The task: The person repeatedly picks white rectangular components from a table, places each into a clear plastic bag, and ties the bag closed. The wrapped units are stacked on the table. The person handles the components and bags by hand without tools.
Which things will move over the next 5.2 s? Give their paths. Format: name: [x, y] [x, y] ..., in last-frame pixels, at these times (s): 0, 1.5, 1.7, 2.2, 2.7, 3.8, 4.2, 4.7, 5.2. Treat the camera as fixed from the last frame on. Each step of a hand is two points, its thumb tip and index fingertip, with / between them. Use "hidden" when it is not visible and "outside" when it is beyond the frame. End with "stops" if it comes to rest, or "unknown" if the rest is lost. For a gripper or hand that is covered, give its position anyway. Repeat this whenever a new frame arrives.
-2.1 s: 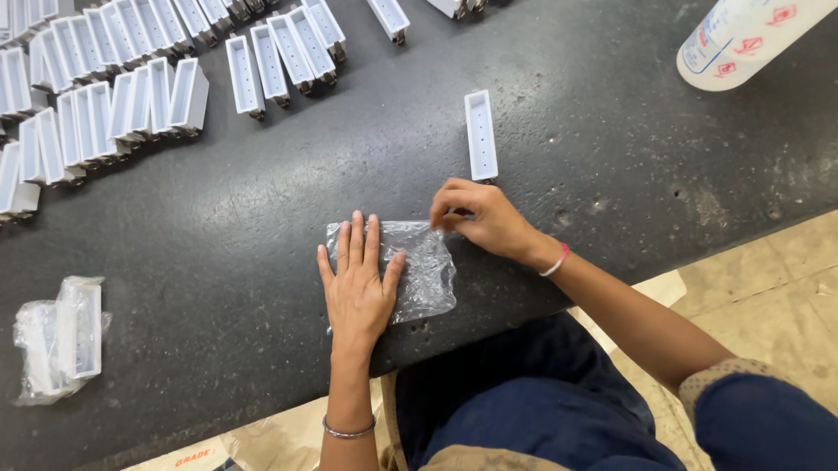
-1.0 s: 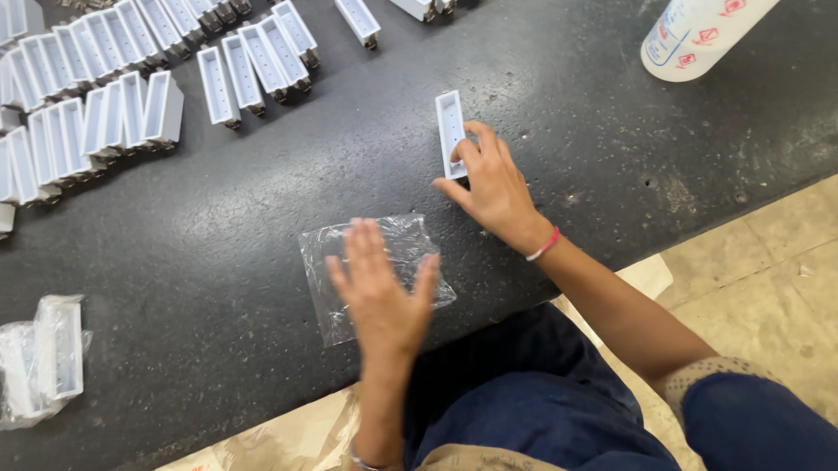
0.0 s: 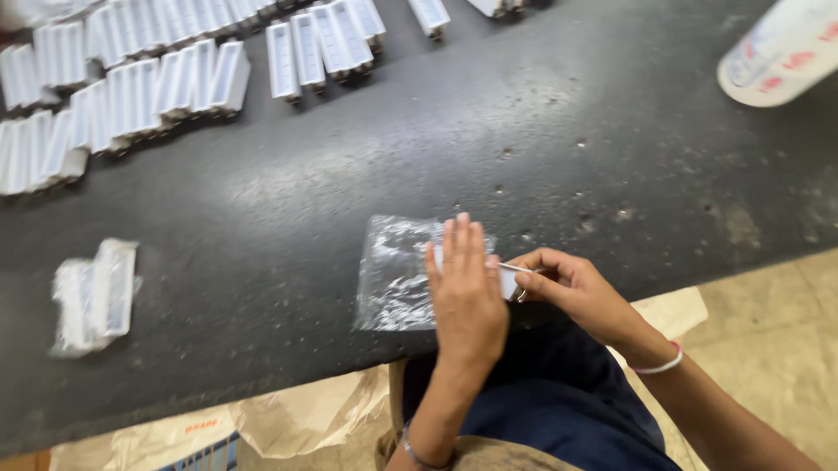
white rectangular component: [482, 272] [462, 272] [450, 266] [451, 270] [462, 275] [464, 281] [466, 292] [479, 322] [495, 346]
clear plastic bag: [419, 273] [451, 268] [453, 267] [469, 271] [481, 276] [465, 271] [459, 277] [468, 312] [485, 337]
left hand: [493, 258]/[473, 224] [526, 275]/[518, 235] [536, 276]/[529, 234] [459, 270]/[461, 227] [469, 265]/[448, 251] [448, 255]/[444, 251] [453, 272]/[430, 256] [452, 292]/[436, 289] [469, 330]/[449, 296]
right hand: [523, 278]/[511, 280] [515, 306]/[515, 288] [507, 301]/[506, 292] [487, 309]/[481, 294] [552, 296]/[564, 283] [504, 267]/[497, 248] [496, 275]/[486, 246] [475, 313]/[468, 258] [489, 329]/[472, 278]

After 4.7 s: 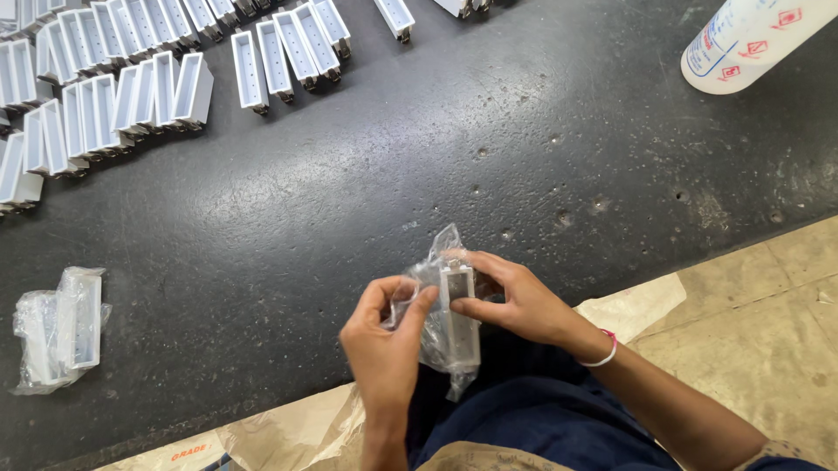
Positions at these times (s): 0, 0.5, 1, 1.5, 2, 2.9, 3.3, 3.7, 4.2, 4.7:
white rectangular component: [460, 318] [477, 340] [480, 355] [501, 338] [494, 267] [495, 393] [498, 388] [499, 386] [501, 379] [509, 390]
clear plastic bag: [448, 309] [466, 333] [471, 347] [497, 329] [489, 263] [490, 386] [496, 382] [496, 379] [499, 375] [508, 386]
left hand: [431, 290]/[414, 288] [449, 327]/[428, 294] [465, 315]/[440, 281] [487, 307]/[478, 289] [482, 295]/[483, 278] [463, 350]/[452, 346] [460, 357]/[461, 324] [474, 345]/[458, 318] [484, 361]/[469, 314] [496, 376]/[470, 334]
right hand: [455, 310]/[444, 255] [469, 325]/[450, 274] [479, 347]/[453, 296] [524, 298]/[504, 267] [498, 240]/[489, 227] [480, 343]/[477, 338] [484, 332]/[483, 324] [486, 328]/[483, 323] [498, 339]/[477, 318] [508, 365]/[473, 330]

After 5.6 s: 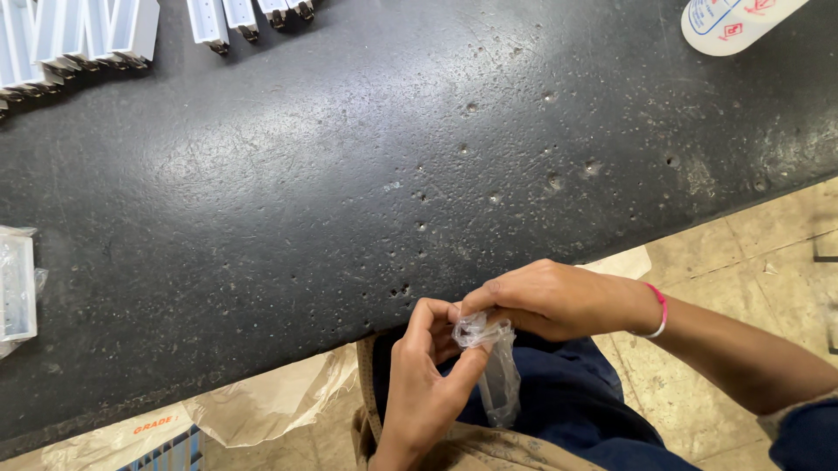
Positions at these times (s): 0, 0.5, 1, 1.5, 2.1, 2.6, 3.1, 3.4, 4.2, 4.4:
white rectangular component: [494, 372] [490, 377] [489, 376] [487, 375] [487, 376] [484, 377] [482, 372] [452, 348] [64, 258] [64, 260]
clear plastic bag: [491, 366] [489, 372] [487, 372] [487, 375] [487, 374] [484, 377] [482, 372] [452, 348] [64, 258] [64, 260]
left hand: [483, 342]/[465, 322] [470, 347]/[470, 338] [473, 341]/[454, 332] [456, 348]/[469, 332] [467, 337]/[442, 324] [462, 334]/[452, 322] [474, 356]/[448, 302] [461, 343]/[446, 298] [99, 252]/[19, 252] [88, 256]/[36, 241]
right hand: [495, 322]/[463, 309] [508, 351]/[465, 328] [492, 344]/[461, 328] [493, 337]/[473, 335] [484, 340]/[469, 326] [486, 334]/[480, 333] [497, 348]/[477, 334] [491, 285]/[458, 251] [466, 222]/[455, 212] [463, 224]/[454, 215]

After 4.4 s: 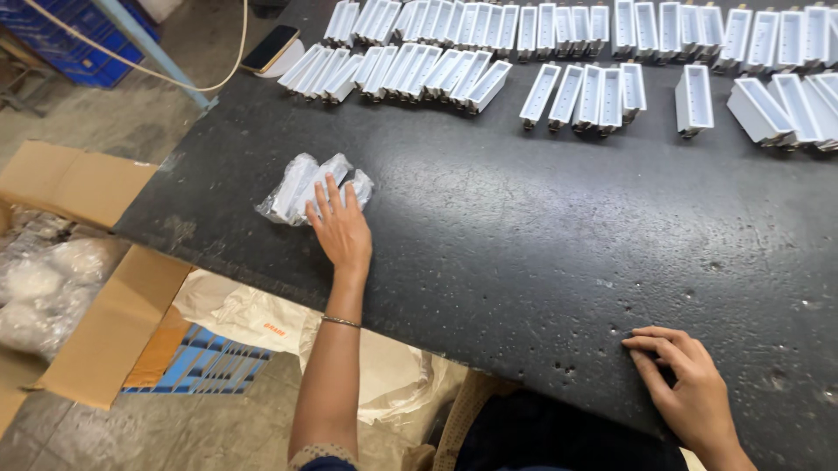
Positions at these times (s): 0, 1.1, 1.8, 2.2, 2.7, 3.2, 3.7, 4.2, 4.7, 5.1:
clear plastic bag: hidden hidden hidden [355, 381] [490, 229] [583, 236] [617, 258] [573, 238] [525, 214] [525, 218]
left hand: [359, 201]/[346, 177] [423, 349]/[384, 341] [445, 335]/[425, 325] [350, 367]/[339, 354] [495, 255]/[449, 188] [559, 221]/[558, 209] [623, 339]/[630, 325] [532, 186]/[524, 190] [488, 183]/[480, 186] [581, 213]/[543, 198]
right hand: [635, 356]/[630, 342] [651, 345]/[649, 342] [660, 352]/[659, 349] [654, 355]/[653, 351] [547, 279]/[568, 212] [622, 259]/[630, 245] [571, 276]/[606, 218] [565, 295]/[585, 219] [569, 282]/[588, 227] [626, 126]/[630, 99]

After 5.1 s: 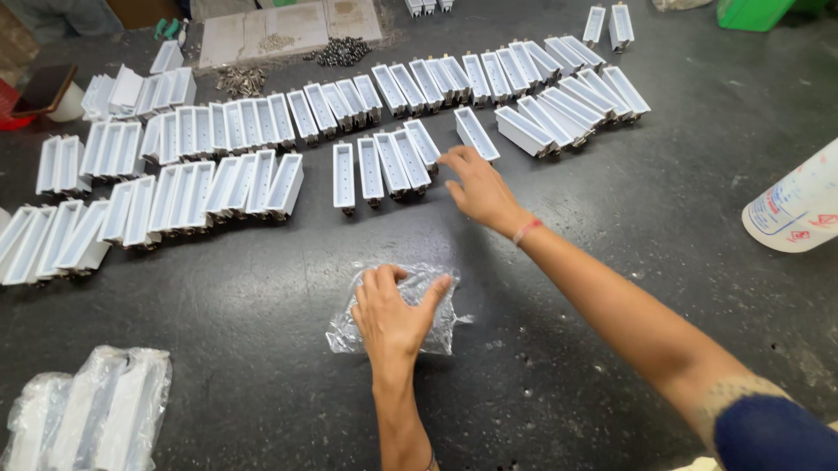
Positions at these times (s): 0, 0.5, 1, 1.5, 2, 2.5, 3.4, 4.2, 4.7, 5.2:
white rectangular component: [422, 143] [422, 143] [453, 177] [524, 305] [531, 337] [546, 367] [509, 407] outside outside outside
clear plastic bag: [397, 309] [388, 294] [377, 288] [422, 291] [510, 354] [573, 390] [536, 394] outside outside outside
left hand: [446, 280]/[404, 278] [431, 291]/[408, 265] [408, 268]/[402, 255] [456, 276]/[450, 257] [586, 380]/[565, 339] [559, 412]/[531, 368] [504, 421]/[473, 370] outside/[576, 448] outside/[593, 440] outside/[576, 444]
right hand: [442, 180]/[433, 155] [444, 191]/[446, 157] [451, 194]/[466, 186] [579, 308]/[569, 315] [575, 379]/[566, 377] [592, 422]/[578, 404] [691, 452]/[677, 392] [626, 422]/[616, 420] [633, 440]/[608, 420] [621, 467]/[607, 444]

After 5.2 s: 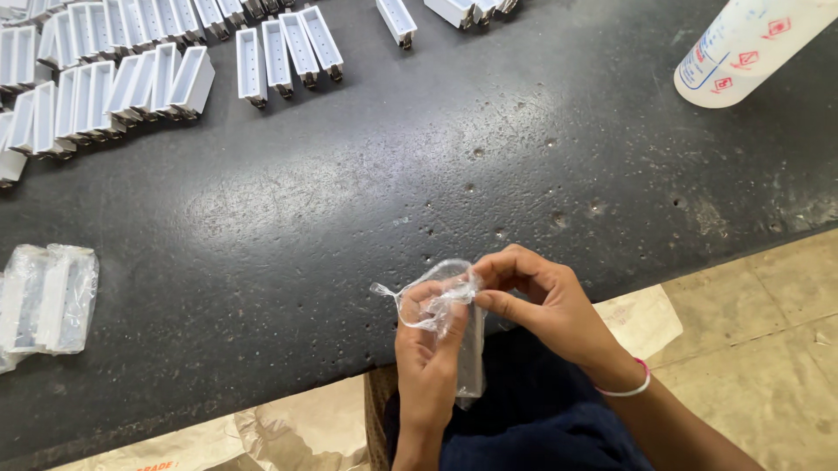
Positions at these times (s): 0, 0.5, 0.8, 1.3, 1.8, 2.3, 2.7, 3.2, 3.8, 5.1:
white rectangular component: [463, 347] [460, 358] [481, 428] [492, 451] [493, 469] [504, 469] stops
clear plastic bag: [449, 321] [449, 339] [466, 408] [473, 440] [477, 458] [497, 459] stops
left hand: [460, 307]/[450, 287] [457, 324]/[451, 301] [468, 376]/[459, 362] [462, 411]/[446, 400] [472, 446]/[455, 427] [482, 456]/[466, 412] [489, 448]/[476, 409] [501, 433]/[486, 413] [482, 432]/[477, 419] [485, 426]/[467, 399]
right hand: [486, 302]/[478, 285] [475, 321]/[466, 294] [477, 374]/[459, 357] [465, 396]/[454, 377] [486, 421]/[470, 396] [490, 428]/[474, 402] [499, 425]/[480, 401] [504, 420]/[500, 410] [504, 443]/[483, 422] [500, 428]/[488, 401]

